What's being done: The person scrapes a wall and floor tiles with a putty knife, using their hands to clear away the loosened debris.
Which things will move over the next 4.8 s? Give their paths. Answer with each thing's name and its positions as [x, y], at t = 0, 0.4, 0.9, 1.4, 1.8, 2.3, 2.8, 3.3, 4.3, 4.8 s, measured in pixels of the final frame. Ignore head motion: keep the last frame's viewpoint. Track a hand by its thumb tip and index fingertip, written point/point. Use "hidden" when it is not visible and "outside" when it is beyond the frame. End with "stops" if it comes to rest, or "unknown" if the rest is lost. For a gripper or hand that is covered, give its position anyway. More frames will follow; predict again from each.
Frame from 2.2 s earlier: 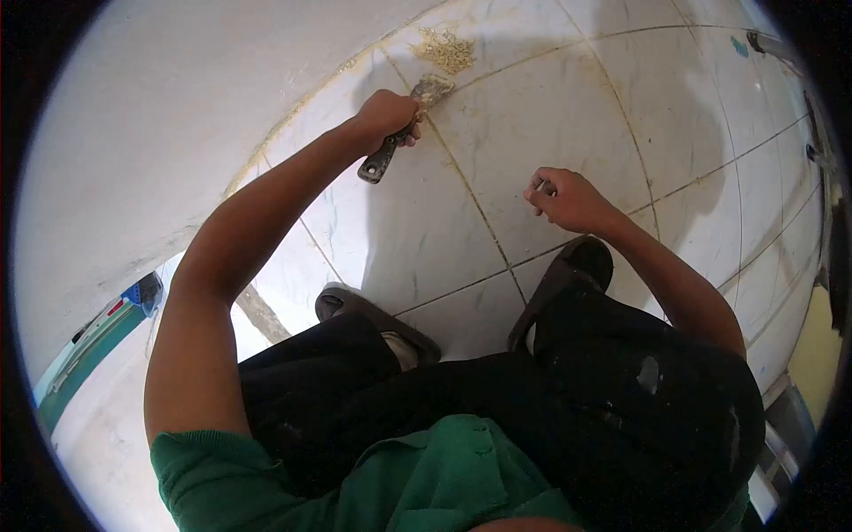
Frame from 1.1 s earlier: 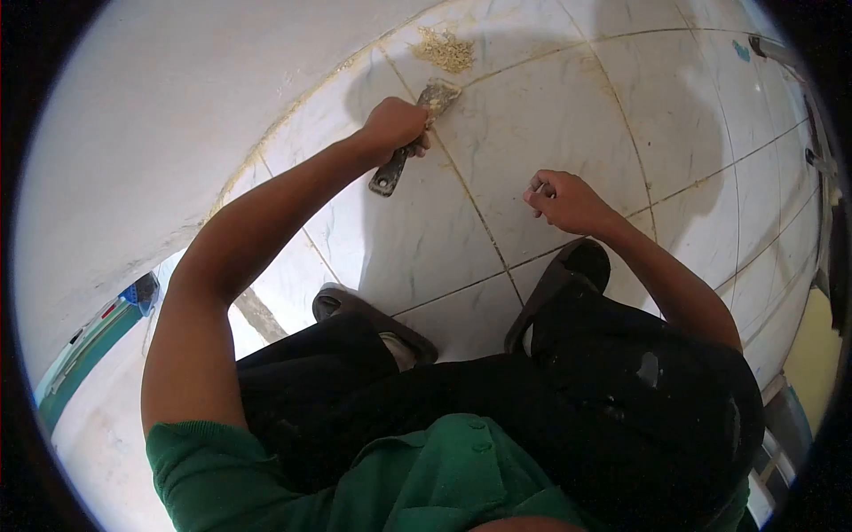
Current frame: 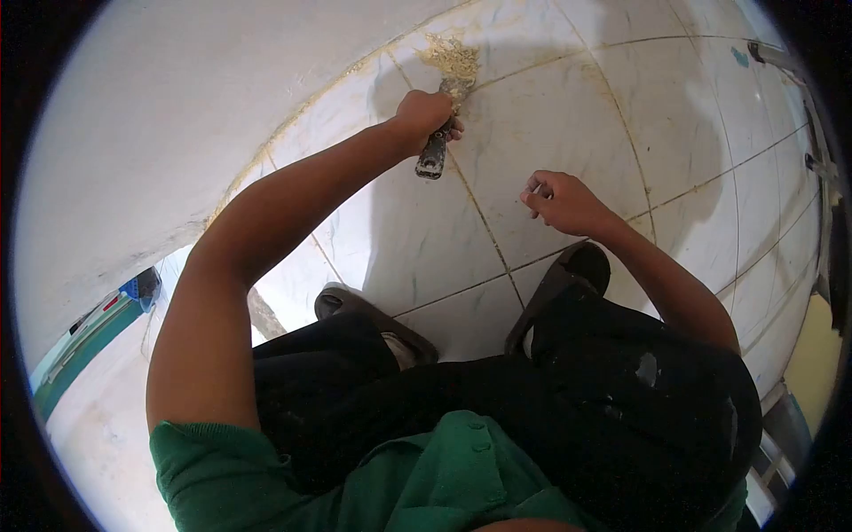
putty knife with black handle: [442, 125] [439, 142] [430, 129] [432, 141] [439, 139] [438, 140] [438, 139] [445, 134] [502, 146] [486, 146]
left hand: [453, 97]/[456, 112] [445, 119]/[448, 132] [438, 111]/[441, 121] [443, 126]/[444, 138] [452, 121]/[451, 136] [451, 124]/[449, 137] [452, 122]/[449, 136] [453, 123]/[445, 129] [485, 129]/[493, 134] [473, 126]/[481, 137]
right hand: [526, 198]/[535, 200] [535, 187]/[546, 200] [447, 273]/[469, 257] [361, 357]/[380, 338] [368, 410]/[371, 390] [380, 483]/[381, 459] [374, 510]/[393, 487] [426, 260]/[453, 257] [503, 166]/[505, 178] [482, 161]/[480, 178]

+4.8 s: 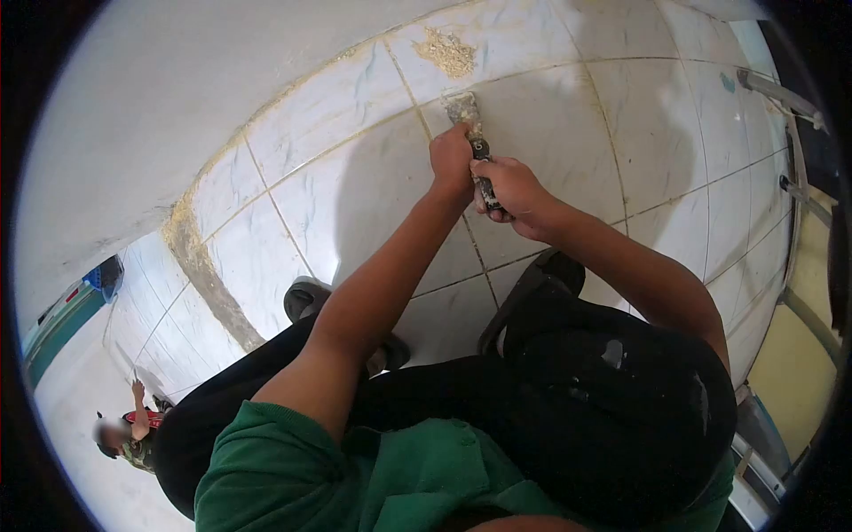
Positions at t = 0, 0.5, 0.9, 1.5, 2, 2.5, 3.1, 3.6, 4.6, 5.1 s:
putty knife with black handle: [478, 146] [477, 135] [467, 147] [449, 135] [461, 129] [504, 118] [514, 112] [507, 108] [590, 42] [536, 48]
left hand: [465, 125]/[471, 136] [468, 113]/[470, 117] [454, 124]/[461, 137] [442, 107]/[443, 120] [452, 96]/[454, 111] [485, 97]/[499, 114] [498, 93]/[508, 115] [499, 91]/[508, 103] [521, 98]/[526, 119] [514, 104]/[520, 122]
right hand: [476, 160]/[472, 178] [474, 145]/[470, 163] [468, 156]/[469, 174] [451, 159]/[454, 181] [466, 155]/[466, 177] [519, 128]/[515, 141] [528, 123]/[529, 124] [521, 117]/[524, 109] [601, 66]/[605, 57] [552, 71]/[554, 60]

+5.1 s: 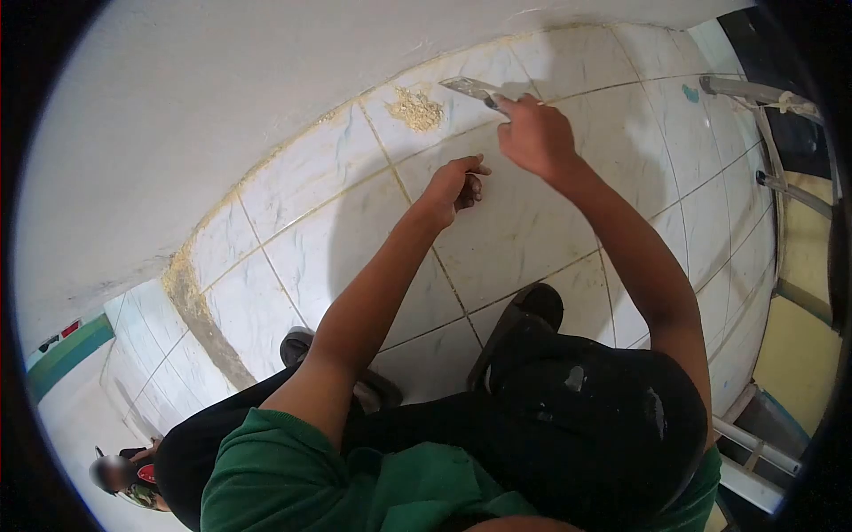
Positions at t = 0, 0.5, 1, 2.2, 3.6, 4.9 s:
putty knife with black handle: [493, 101] [569, 75] [558, 69] [551, 75] [529, 84] [532, 77]
left hand: [478, 157]/[485, 173] [478, 159]/[485, 174] [487, 159]/[493, 175] [488, 159]/[492, 175] [514, 109]/[518, 121] [521, 84]/[528, 93]
right hand: [508, 122]/[510, 111] [580, 84]/[582, 81] [560, 79]/[561, 83] [555, 89]/[557, 93] [535, 101]/[539, 104] [526, 94]/[533, 90]

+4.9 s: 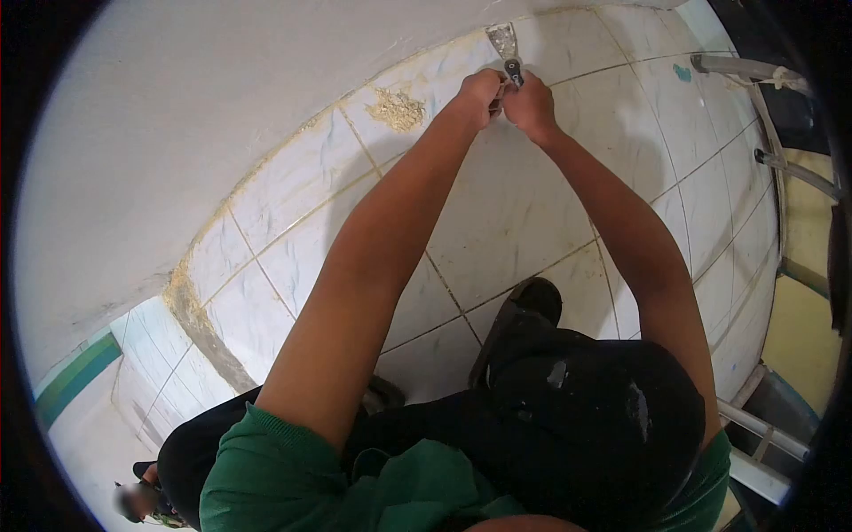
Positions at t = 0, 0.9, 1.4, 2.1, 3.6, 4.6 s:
putty knife with black handle: [513, 66] [494, 76] [480, 84] [454, 90] [529, 30] [510, 47]
left hand: [502, 75]/[510, 83] [503, 86]/[475, 82] [478, 86]/[475, 91] [440, 84]/[452, 88] [505, 149]/[517, 163] [490, 144]/[499, 156]
right hand: [508, 85]/[516, 80] [493, 100]/[503, 92] [485, 109]/[491, 104] [459, 101]/[462, 111] [547, 18]/[547, 33] [534, 30]/[535, 43]

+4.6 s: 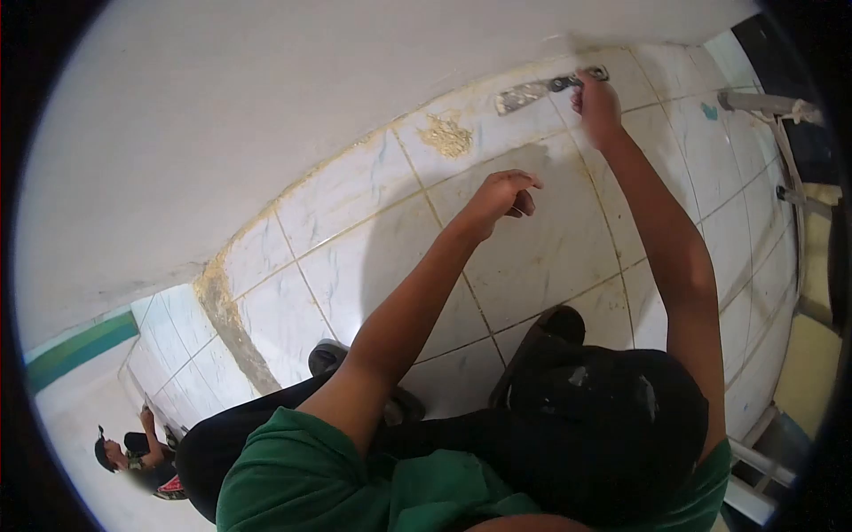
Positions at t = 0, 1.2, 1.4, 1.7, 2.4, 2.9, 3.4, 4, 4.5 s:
putty knife with black handle: [554, 85] [452, 142] [388, 152] [369, 155] [373, 174] [363, 177] [370, 179] [384, 180] [383, 176]
left hand: [532, 177]/[539, 188] [315, 242]/[324, 205] [316, 250]/[325, 205] [332, 239]/[335, 195] [367, 158]/[382, 151] [359, 167]/[371, 161] [368, 169]/[382, 160] [377, 167]/[391, 160] [379, 160]/[393, 156]
right hand: [576, 70]/[576, 83] [458, 146]/[458, 127] [410, 150]/[389, 144] [384, 156]/[361, 151] [392, 191]/[380, 184] [392, 194]/[375, 182] [376, 192]/[391, 198] [390, 191]/[399, 207] [394, 183]/[405, 199]

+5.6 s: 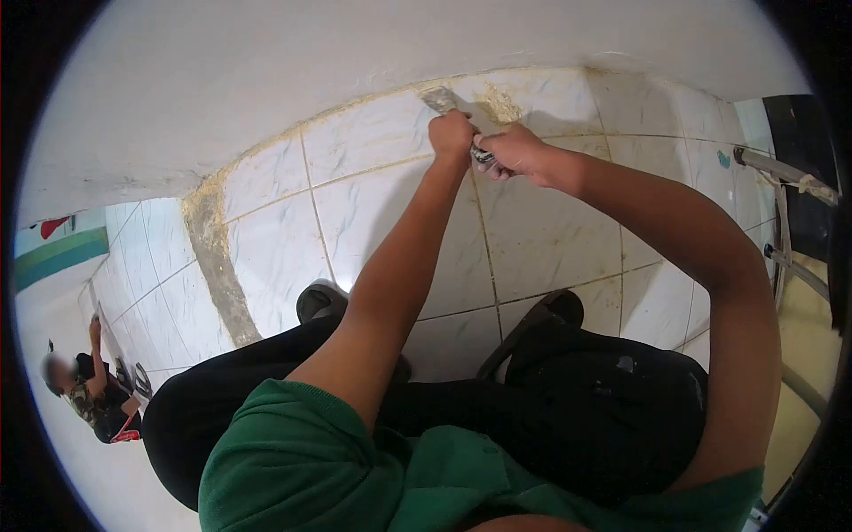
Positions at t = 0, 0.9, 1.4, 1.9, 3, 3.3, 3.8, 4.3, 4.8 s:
putty knife with black handle: [461, 128] [464, 121] [476, 119] [479, 128] [465, 119] [477, 120] [425, 122] [443, 125] [470, 123]
left hand: [456, 113]/[469, 117] [460, 106]/[471, 110] [473, 103]/[475, 113] [475, 113]/[486, 115] [460, 106]/[471, 109] [469, 108]/[481, 112] [419, 110]/[432, 110] [441, 114]/[453, 114] [467, 111]/[478, 115]
right hand: [475, 139]/[479, 159] [480, 128]/[485, 149] [495, 127]/[497, 145] [493, 139]/[498, 160] [483, 130]/[494, 150] [488, 132]/[496, 153] [442, 125]/[454, 145] [463, 131]/[474, 152] [484, 134]/[492, 153]

